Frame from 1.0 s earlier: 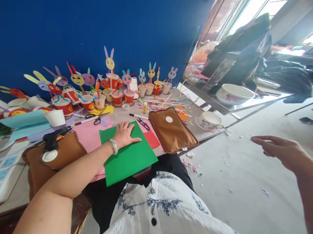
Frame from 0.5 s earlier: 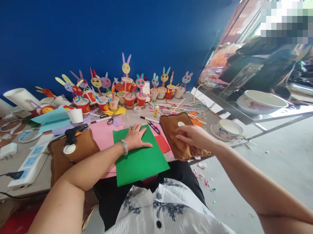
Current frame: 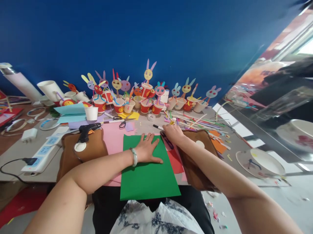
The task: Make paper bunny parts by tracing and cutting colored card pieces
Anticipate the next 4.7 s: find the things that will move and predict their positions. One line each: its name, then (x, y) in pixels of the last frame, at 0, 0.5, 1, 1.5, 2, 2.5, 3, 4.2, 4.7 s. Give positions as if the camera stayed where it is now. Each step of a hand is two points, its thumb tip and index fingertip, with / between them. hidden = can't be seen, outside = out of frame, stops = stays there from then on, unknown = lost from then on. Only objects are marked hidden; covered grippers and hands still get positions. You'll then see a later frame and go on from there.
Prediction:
small clear tape roll: (151, 117) (151, 117) (151, 117) (149, 123) (154, 127) (156, 128) (156, 129) (157, 129) (153, 132)
dark pens: (165, 138) (163, 135) (162, 131) stops
left hand: (163, 163)/(158, 139) (165, 163)/(159, 141) (164, 163)/(160, 144) (165, 162)/(160, 144) (165, 162)/(160, 144) (160, 138)/(155, 132) (157, 133)/(154, 135) (157, 160)/(152, 149) (157, 189)/(161, 153)

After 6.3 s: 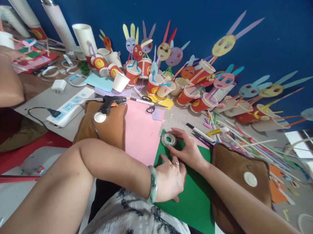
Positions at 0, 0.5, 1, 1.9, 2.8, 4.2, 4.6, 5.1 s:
left hand: (179, 199)/(182, 170) (178, 173)/(181, 170) (179, 173)/(182, 170) (170, 143)/(169, 142) (166, 137)/(161, 136) (154, 136)/(160, 132) (152, 131)/(154, 132) (152, 129)/(155, 130)

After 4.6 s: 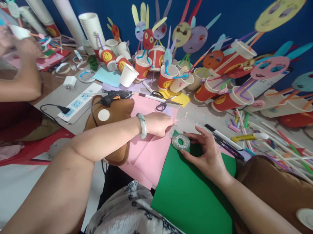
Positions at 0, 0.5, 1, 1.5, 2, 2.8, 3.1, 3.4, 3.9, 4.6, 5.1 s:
brown pouch with white cap: (281, 205) (281, 205) (281, 205) (281, 205) (281, 205) (281, 205) (281, 205) (281, 205) (282, 224) (294, 232) (266, 213)
left hand: (161, 132)/(164, 133) (161, 129)/(165, 131) (170, 127)/(172, 132) (176, 141)/(174, 142) (178, 145)/(173, 147) (173, 147)/(170, 148) (172, 148)/(171, 149) (174, 148)/(177, 148) (173, 146)/(179, 149) (174, 150)/(182, 152) (173, 148)/(182, 152)
right hand: (181, 148)/(194, 127) (181, 149)/(192, 128) (181, 149)/(193, 129) (181, 149)/(192, 129) (182, 150)/(192, 129) (182, 150)/(191, 131) (181, 151)/(191, 130) (185, 154)/(187, 142) (234, 197)/(234, 188) (229, 199)/(236, 181) outside

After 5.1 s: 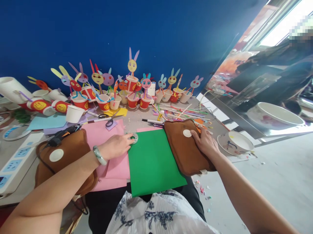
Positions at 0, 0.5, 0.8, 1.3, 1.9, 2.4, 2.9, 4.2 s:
brown pouch with white cap: (188, 147) (200, 143) (199, 143) stops
right hand: (192, 130)/(197, 127) (208, 128)/(210, 124) (207, 129)/(208, 128) (178, 135)/(181, 127) (179, 119)/(179, 120) (187, 121)/(189, 122) stops

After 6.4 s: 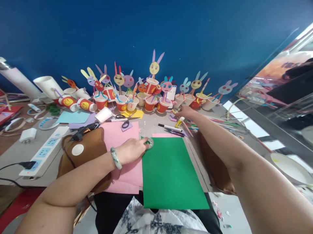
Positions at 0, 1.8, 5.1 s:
dark pens: (175, 132) (175, 132) (168, 130)
right hand: (175, 114)/(178, 114) (172, 112)/(175, 112) (172, 130)/(173, 131)

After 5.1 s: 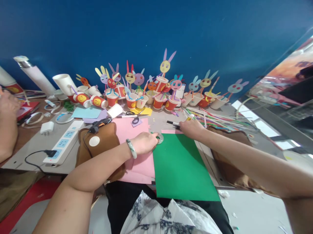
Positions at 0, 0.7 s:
dark pens: (178, 127) (186, 130)
right hand: (182, 128)/(182, 128) (193, 140)/(192, 138)

